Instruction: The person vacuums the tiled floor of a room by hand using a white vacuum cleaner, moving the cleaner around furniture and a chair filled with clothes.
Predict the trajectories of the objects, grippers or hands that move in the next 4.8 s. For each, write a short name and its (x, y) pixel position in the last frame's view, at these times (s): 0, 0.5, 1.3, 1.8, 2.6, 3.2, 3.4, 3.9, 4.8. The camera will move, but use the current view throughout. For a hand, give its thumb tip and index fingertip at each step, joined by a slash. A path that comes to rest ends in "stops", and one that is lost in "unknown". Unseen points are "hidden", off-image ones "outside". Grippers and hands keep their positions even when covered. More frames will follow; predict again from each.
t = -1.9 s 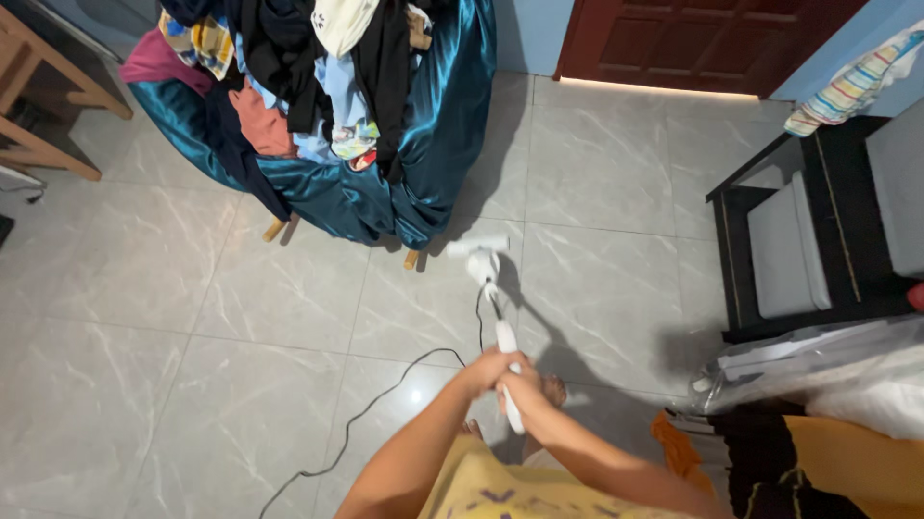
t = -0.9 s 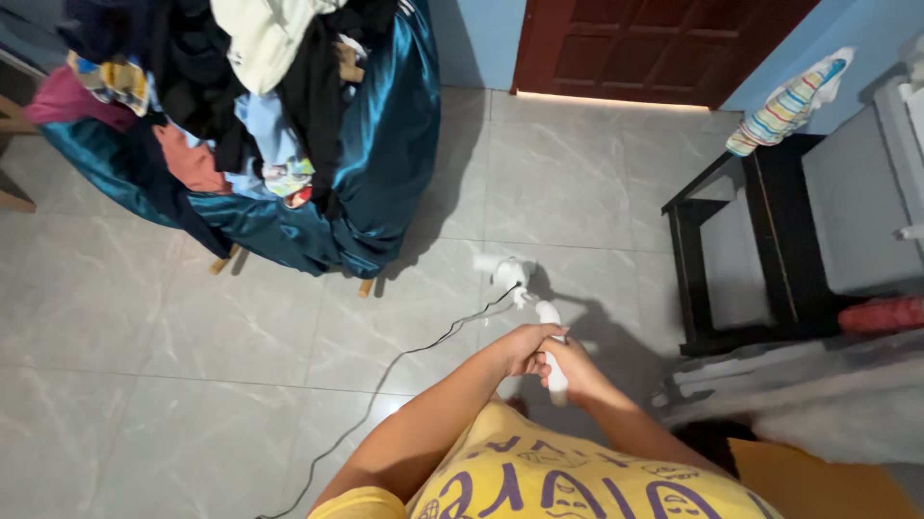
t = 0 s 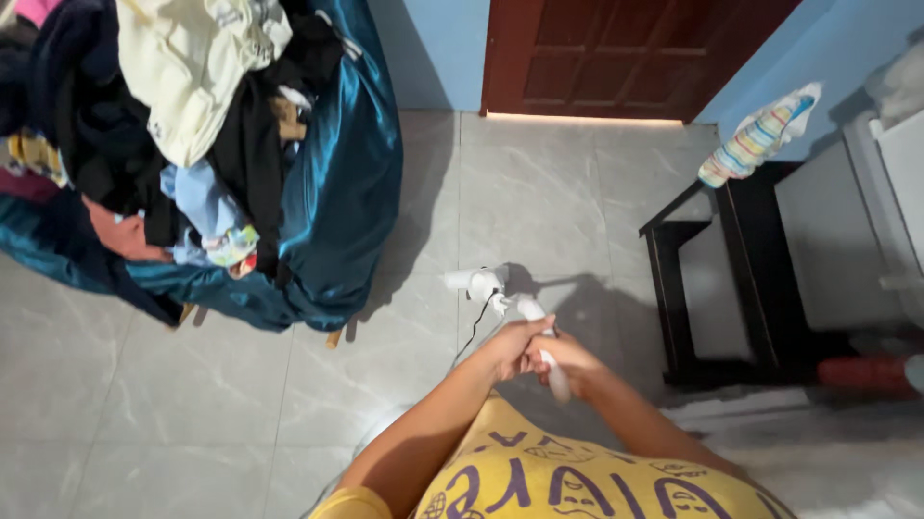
white corded stick vacuum cleaner: (488, 290) (476, 206) (485, 161) (485, 121) (464, 83) (500, 88) (498, 89) (519, 85) (468, 41)
left hand: (549, 316)/(551, 339) (524, 257)/(527, 266) (543, 187)/(545, 200) (539, 156)/(545, 166) (517, 117)/(521, 129) (556, 93)/(564, 107) (556, 97)/(563, 111) (579, 100)/(583, 114) (531, 58)/(533, 78)
right hand: (528, 345)/(530, 348) (509, 274)/(511, 286) (521, 219)/(521, 221) (530, 175)/(528, 176) (509, 138)/(507, 140) (555, 114)/(546, 112) (550, 125)/(545, 125) (573, 126)/(568, 125) (533, 75)/(530, 77)

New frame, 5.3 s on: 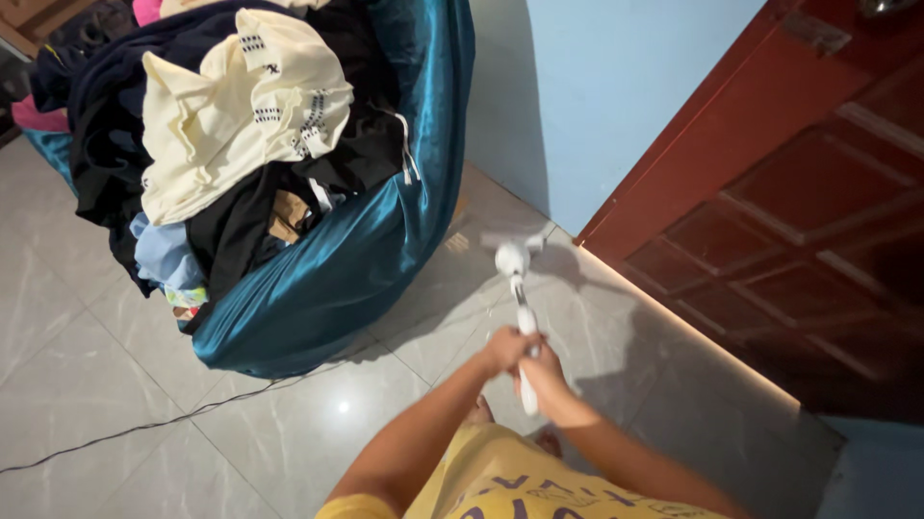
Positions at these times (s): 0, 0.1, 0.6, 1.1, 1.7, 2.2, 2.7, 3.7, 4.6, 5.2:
white corded stick vacuum cleaner: (513, 265) (510, 250) (477, 346) (453, 373) (398, 340) (390, 368) (473, 421) (559, 468) (549, 432) (539, 446)
left hand: (543, 336)/(533, 350) (535, 323)/(528, 341) (534, 413)/(537, 427) (523, 447)/(522, 459) (439, 421)/(436, 445) (439, 462)/(444, 464) outside outside outside outside
right hand: (518, 361)/(520, 340) (515, 344)/(515, 334) (511, 439)/(515, 454) (506, 477)/(511, 500) (418, 445)/(420, 452) (416, 477)/(416, 474) outside outside outside outside

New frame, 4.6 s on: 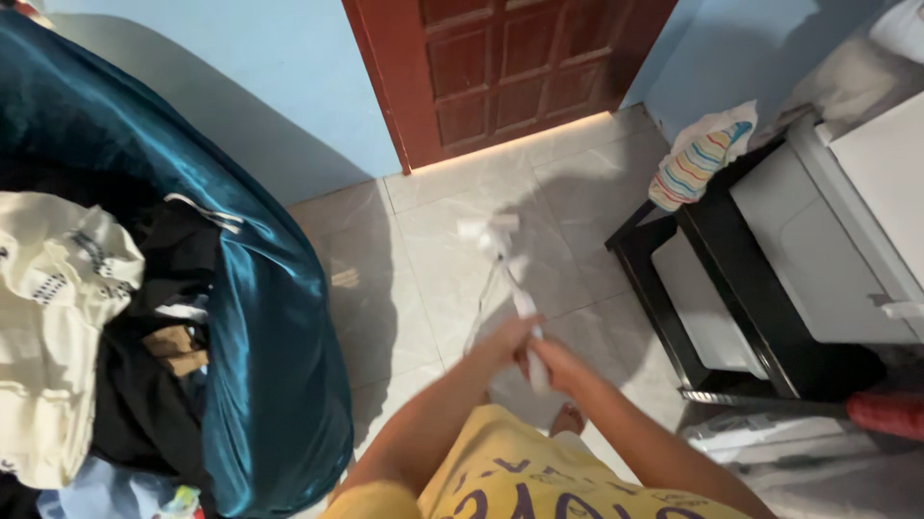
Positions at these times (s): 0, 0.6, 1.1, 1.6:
white corded stick vacuum cleaner: (497, 247) (503, 263) (534, 325) (511, 329)
left hand: (540, 318)/(540, 335) (553, 324)/(553, 338) (615, 350)/(622, 373) (592, 379)/(601, 397)
right hand: (522, 339)/(516, 348) (534, 350)/(536, 357) (600, 374)/(608, 387) (577, 412)/(587, 422)

